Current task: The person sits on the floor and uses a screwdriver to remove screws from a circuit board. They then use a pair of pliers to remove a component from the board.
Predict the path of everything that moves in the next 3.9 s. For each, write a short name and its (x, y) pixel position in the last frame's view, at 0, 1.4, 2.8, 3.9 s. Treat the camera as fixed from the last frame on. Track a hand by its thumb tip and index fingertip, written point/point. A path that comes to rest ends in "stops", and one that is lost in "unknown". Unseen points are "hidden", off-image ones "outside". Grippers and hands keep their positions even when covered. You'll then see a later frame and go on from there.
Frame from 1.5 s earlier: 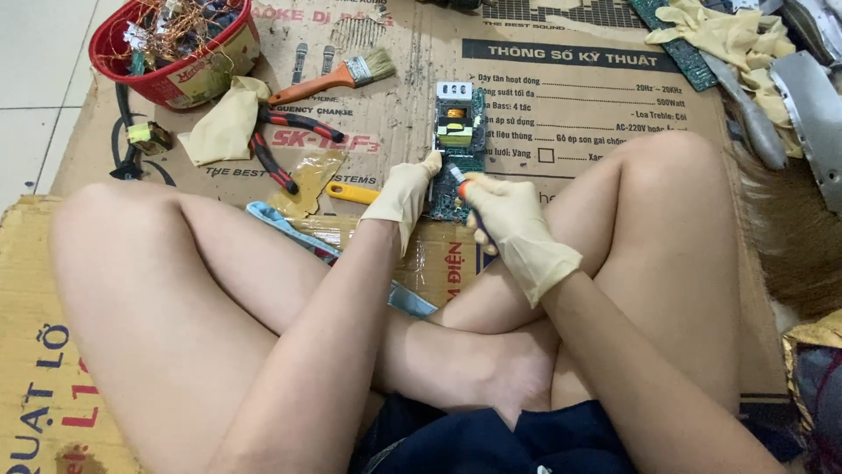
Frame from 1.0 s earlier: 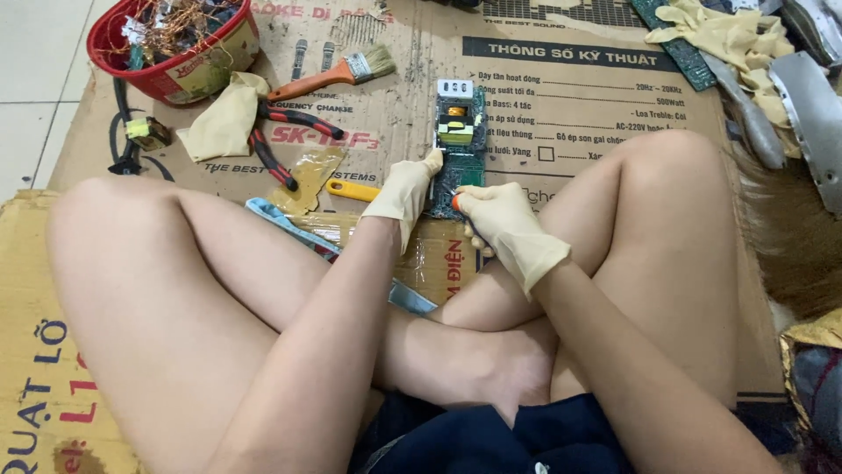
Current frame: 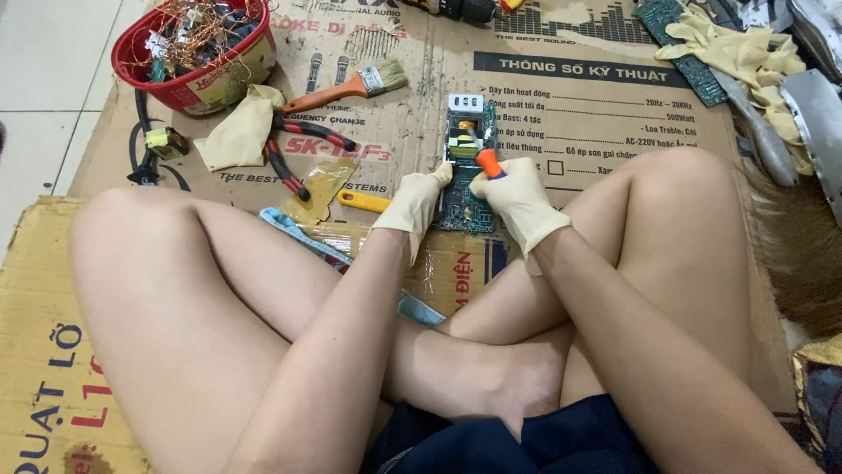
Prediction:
green circuit board with yellow transformer and white socket: (467, 161) (452, 155) (461, 159) (451, 125)
screwdriver with orange and blue handle: (489, 165) (481, 203) (490, 217) (537, 158)
left hand: (455, 168)/(447, 189) (455, 168)/(436, 187) (441, 165)/(442, 190) (431, 127)/(442, 145)
right hand: (472, 190)/(478, 179) (485, 212)/(487, 205) (489, 224)/(486, 224) (536, 143)/(534, 142)

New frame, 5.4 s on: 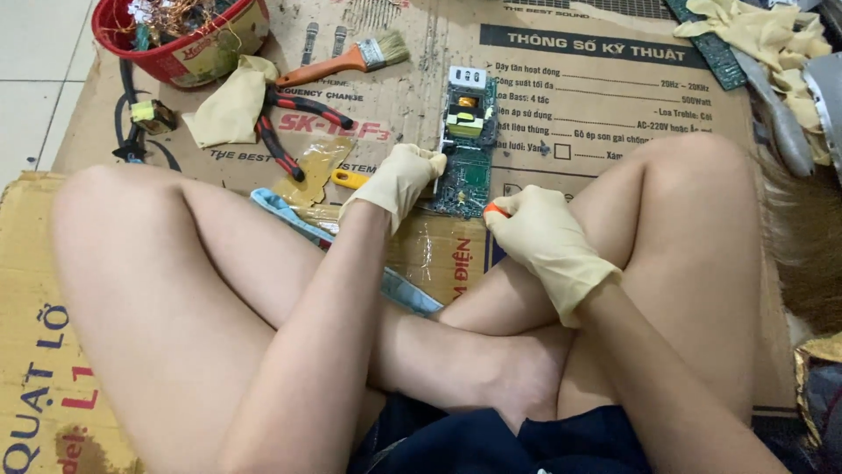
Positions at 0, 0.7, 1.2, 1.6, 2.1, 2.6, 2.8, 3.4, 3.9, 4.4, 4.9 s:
left hand: (453, 165)/(447, 168) (452, 166)/(447, 172) (454, 168)/(447, 176) (457, 171)/(449, 177) (458, 164)/(449, 170) (460, 169)/(450, 174) (466, 169)/(455, 175) (460, 166)/(450, 170) (457, 168)/(448, 170) (441, 177)/(437, 178) (441, 169)/(436, 177)
right hand: (492, 218)/(488, 219) (490, 224)/(486, 227) (491, 217)/(486, 232) (478, 214)/(482, 227) (491, 221)/(491, 236) (491, 218)/(486, 236) (489, 218)/(483, 236) (490, 219)/(486, 233) (487, 222)/(487, 238) (481, 220)/(485, 232) (498, 189)/(493, 205)

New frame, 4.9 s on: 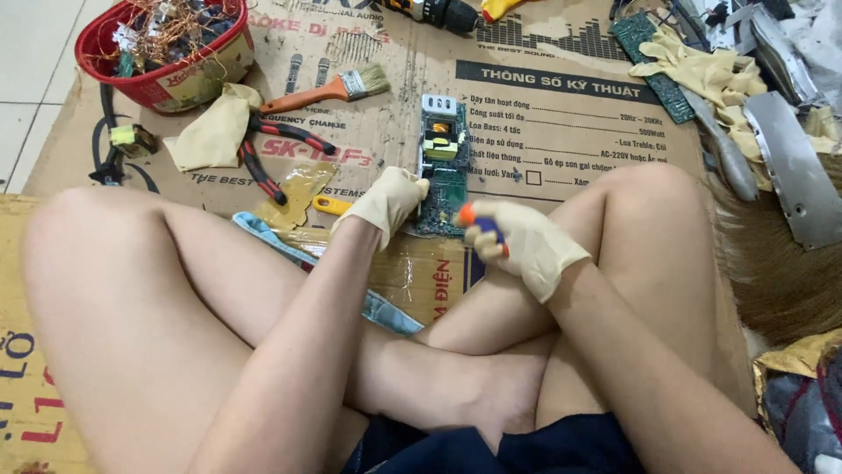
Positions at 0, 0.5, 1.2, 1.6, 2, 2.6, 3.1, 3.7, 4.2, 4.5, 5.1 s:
green circuit board with yellow transformer and white socket: (441, 163) (443, 157) (444, 167) (443, 168) (444, 127) (432, 115) (406, 122) (422, 120) (409, 167) (406, 169) (414, 173)
screwdriver with orange and blue handle: (474, 220) (478, 217) (480, 226) (477, 229) (481, 190) (491, 188) (478, 194) (480, 192) (471, 194) (467, 192) (482, 162)
left hand: (420, 187)/(415, 195) (421, 179)/(425, 185) (422, 182)/(428, 192) (426, 180)/(425, 190) (435, 166)/(425, 173) (411, 135)/(383, 135) (403, 162)/(353, 121) (435, 147)/(405, 119) (436, 198)/(411, 136) (434, 196)/(413, 141) (434, 206)/(417, 149)
right hand: (474, 208)/(469, 222) (456, 230)/(456, 240) (458, 226)/(455, 233) (462, 223)/(458, 228) (486, 197)/(482, 194) (502, 188)/(500, 185) (485, 198)/(481, 188) (485, 199)/(482, 186) (476, 202)/(474, 216) (472, 197)/(474, 215) (492, 169)/(495, 173)

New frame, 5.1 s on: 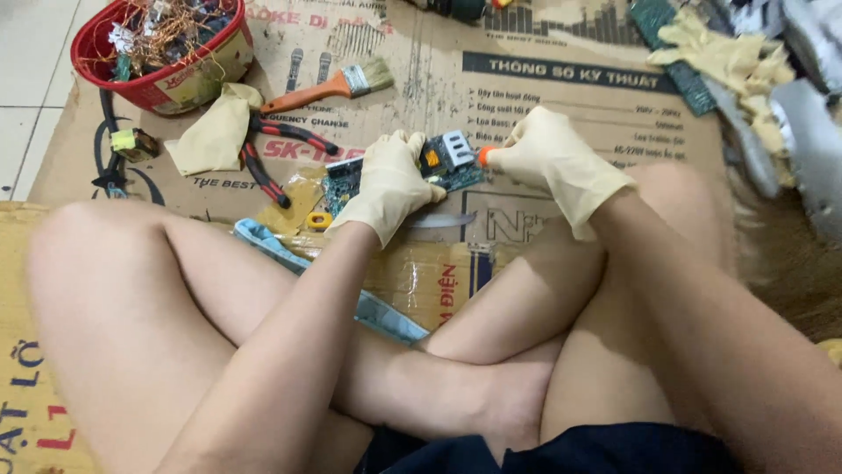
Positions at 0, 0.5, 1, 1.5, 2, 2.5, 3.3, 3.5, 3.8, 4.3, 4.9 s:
green circuit board with yellow transformer and white socket: (418, 166) (443, 157) (467, 98) (457, 112) (504, 125) (506, 157) (494, 166) (492, 166) (498, 164) (517, 169) (517, 166)
screwdriver with orange and blue handle: (488, 155) (558, 136) (573, 140) (537, 140) (534, 137) (503, 184) (491, 184) (487, 182) (490, 187) (496, 203) (498, 198)
left hand: (440, 199)/(421, 141) (440, 191)/(451, 145) (470, 175)/(525, 152) (473, 181)/(472, 128) (491, 168)/(464, 118) (472, 211)/(448, 168) (491, 217)/(459, 176) stops
right hand: (498, 162)/(501, 166) (560, 125)/(555, 145) (536, 137)/(531, 153) (544, 134)/(537, 151) (540, 132)/(534, 153) (511, 187)/(505, 188) (493, 181)/(513, 187) (490, 178)/(509, 186) (490, 182)/(512, 189) (498, 205)/(499, 218) (497, 199)/(506, 211)

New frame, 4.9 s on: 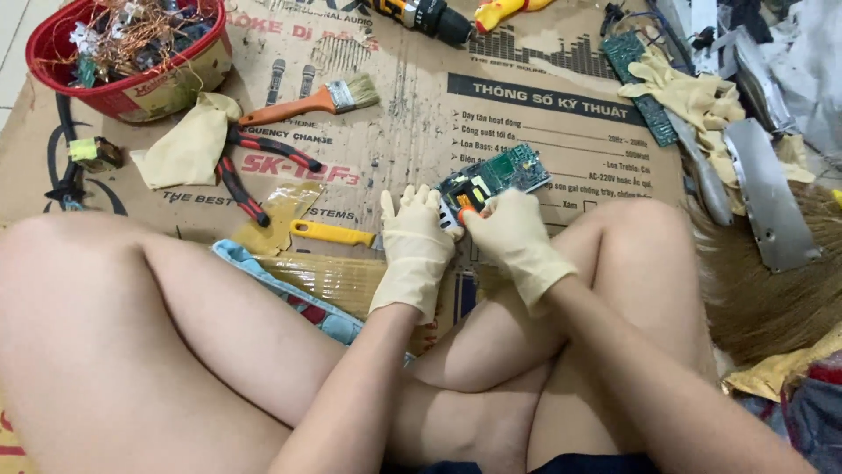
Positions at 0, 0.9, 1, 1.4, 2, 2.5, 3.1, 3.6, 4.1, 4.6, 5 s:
green circuit board with yellow transformer and white socket: (487, 183) (480, 174) (484, 177) (490, 169) (490, 172) (485, 169) (488, 167) (485, 169) (483, 166) (480, 173) (482, 176)
screwdriver with orange and blue handle: (468, 215) (462, 190) (462, 194) (459, 183) (455, 184) (449, 188) (443, 193) (442, 193) (444, 197) (485, 196) (489, 212)
left hand: (459, 234)/(432, 194) (452, 211)/(428, 195) (439, 208)/(427, 202) (441, 195)/(434, 197) (442, 218)/(426, 196) (431, 206)/(410, 210) (431, 198)/(418, 214) (430, 201)/(422, 210) (434, 201)/(421, 214) (439, 200)/(427, 219) (439, 201)/(431, 219)
right hand: (467, 217)/(476, 228) (464, 193)/(470, 216) (464, 197)/(469, 218) (462, 189)/(466, 209) (455, 192)/(464, 202) (452, 199)/(458, 207) (446, 203)/(451, 217) (445, 202)/(452, 220) (449, 205)/(451, 218) (490, 204)/(489, 213) (501, 217)/(498, 224)

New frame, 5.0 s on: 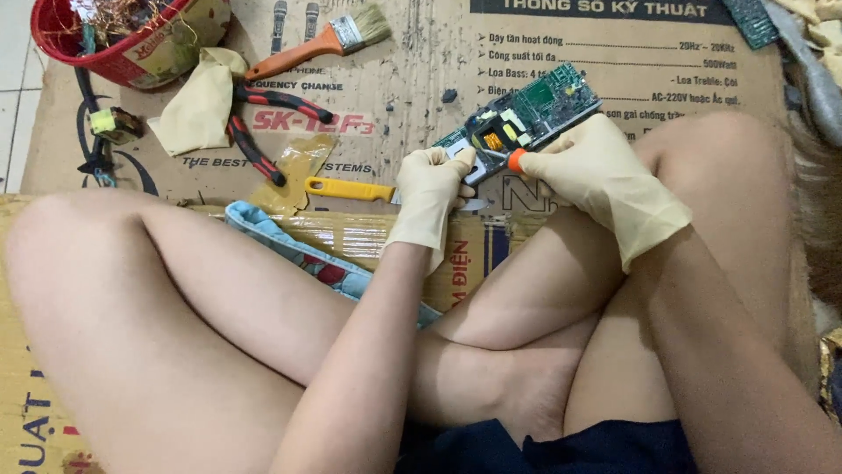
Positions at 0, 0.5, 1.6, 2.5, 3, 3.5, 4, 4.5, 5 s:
screwdriver with orange and blue handle: (518, 161) (518, 172) (502, 187) (505, 185) (504, 192) (503, 192) (500, 181) (512, 177) (511, 173)
left hand: (466, 154)/(458, 175) (466, 156)/(458, 176) (470, 165)/(458, 184) (469, 166)/(458, 184) (473, 167)/(462, 186) (473, 171)/(463, 189) (473, 169)/(460, 186) (464, 160)/(456, 178) (466, 164)/(460, 181)
right hand: (531, 165)/(529, 173) (515, 183)/(520, 179) (510, 196)/(510, 211) (503, 190)/(506, 202) (500, 200)/(509, 217) (500, 205)/(511, 216) (503, 193)/(519, 194) (500, 176)/(502, 196) (506, 186)/(512, 184)

